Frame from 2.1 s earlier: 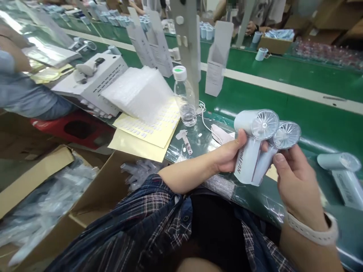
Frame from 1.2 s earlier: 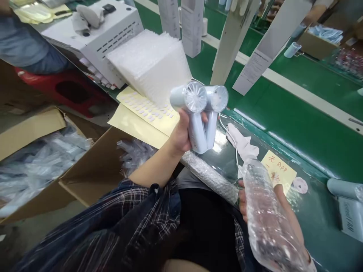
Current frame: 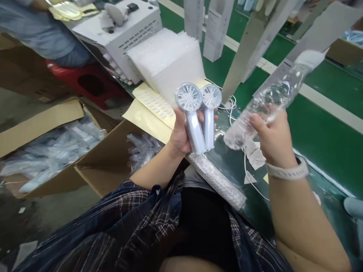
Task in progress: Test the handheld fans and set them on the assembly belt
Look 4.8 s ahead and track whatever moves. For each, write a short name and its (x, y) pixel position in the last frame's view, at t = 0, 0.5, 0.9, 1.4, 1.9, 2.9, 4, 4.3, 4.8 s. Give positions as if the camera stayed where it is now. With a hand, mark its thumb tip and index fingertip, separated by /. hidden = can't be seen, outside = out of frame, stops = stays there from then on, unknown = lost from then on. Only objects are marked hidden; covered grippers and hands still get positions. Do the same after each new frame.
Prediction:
light blue handheld fan: (191, 113) (196, 114) (268, 147) (284, 166) (285, 178) (283, 219) (244, 155) (282, 182) (279, 203)
light blue handheld fan: (210, 110) (214, 110) (297, 149) (308, 175) (293, 151) (291, 186) (243, 135) (238, 136) (238, 136)
clear water bottle with white cap: (272, 100) (232, 89) stops
white wiping cloth: (255, 154) (255, 154) (272, 192) (265, 219) (285, 218) (286, 209) (246, 146) stops
left hand: (174, 98)/(201, 122) (177, 98)/(205, 124) (259, 134)/(270, 161) (280, 150)/(280, 177) (279, 214)/(277, 169) (275, 187)/(285, 169) (243, 168)/(240, 147) (262, 207)/(268, 164) (173, 115)/(173, 116)
right hand: (245, 116)/(256, 108) (258, 142)/(258, 142) (283, 185)/(283, 187) (279, 214)/(279, 218) (300, 217)/(302, 217) (295, 224)/(322, 232) (274, 175)/(284, 163) (237, 184)/(243, 172) (255, 211)/(256, 189)

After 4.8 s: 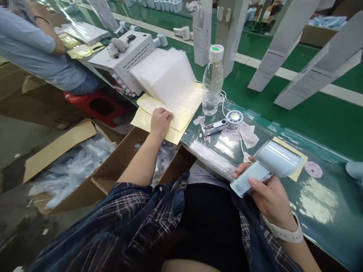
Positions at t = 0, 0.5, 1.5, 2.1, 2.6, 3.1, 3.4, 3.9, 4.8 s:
light blue handheld fan: (268, 165) (273, 177) (282, 174) (293, 188) (270, 176) (241, 159) (255, 163) hidden hidden
light blue handheld fan: (228, 122) (228, 122) (228, 122) (228, 122) (228, 122) (228, 122) (228, 122) (228, 122) (319, 177)
bubble wrap bag: hidden hidden hidden (228, 135) (226, 138) (213, 130) (240, 118) hidden hidden
left hand: (172, 115)/(172, 117) (232, 145)/(223, 143) (164, 55)/(147, 55) (243, 159)/(239, 160) (240, 159)/(253, 157) (237, 146)/(250, 129) (248, 167)/(275, 154) (129, 96)/(125, 80) (274, 179)/(287, 163)
right hand: (248, 174)/(249, 160) (248, 187)/(243, 176) (266, 178)/(273, 170) (279, 195)/(281, 184) (260, 188)/(261, 178) (244, 174)/(245, 159) (250, 156)/(243, 169) (244, 178)/(235, 168) (331, 191)/(349, 174)

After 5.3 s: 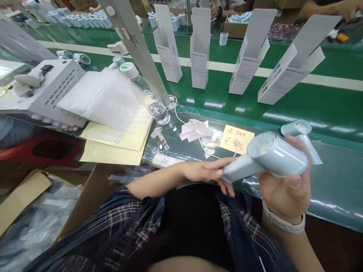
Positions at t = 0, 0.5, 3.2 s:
light blue handheld fan: (268, 157) (272, 167) (285, 152)
left hand: (231, 182)/(251, 172) (223, 170)/(233, 153) (198, 112)/(199, 117)
right hand: (288, 174)/(281, 135) (278, 152)/(275, 126) (274, 164)/(269, 156)

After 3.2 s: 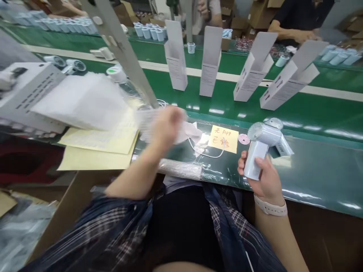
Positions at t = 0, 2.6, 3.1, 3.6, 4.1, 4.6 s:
light blue handheld fan: (261, 144) (297, 64) (289, 68) hidden hidden hidden
light blue handheld fan: (278, 134) (278, 134) (278, 134) (278, 134) (244, 138) (210, 143)
bubble wrap bag: (159, 125) (295, 58) (291, 57) (308, 61) stops
bubble wrap bag: hidden (78, 99) (92, 98) (115, 97) (187, 130) (176, 130)
left hand: (185, 112)/(187, 118) (82, 111)/(73, 114) unknown
right hand: (254, 156)/(251, 150) (294, 56)/(311, 51) (291, 66)/(300, 63) (295, 108)/(297, 108) (243, 153)/(245, 150) (217, 155)/(217, 147)

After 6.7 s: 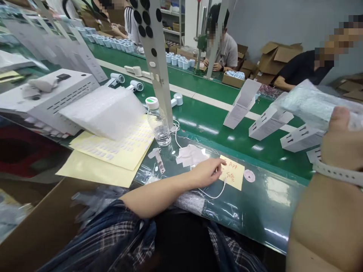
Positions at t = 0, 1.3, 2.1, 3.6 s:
light blue handheld fan: (315, 107) (318, 110) (317, 115) hidden
bubble wrap bag: (315, 106) (322, 109) (320, 114) (311, 127)
left hand: (219, 171)/(226, 167) (223, 187)/(230, 174) (222, 189)/(230, 177) (303, 131)/(309, 123)
right hand: (333, 113)/(362, 109) (338, 99)/(357, 99) (326, 105)/(342, 105) (321, 128)/(317, 123)

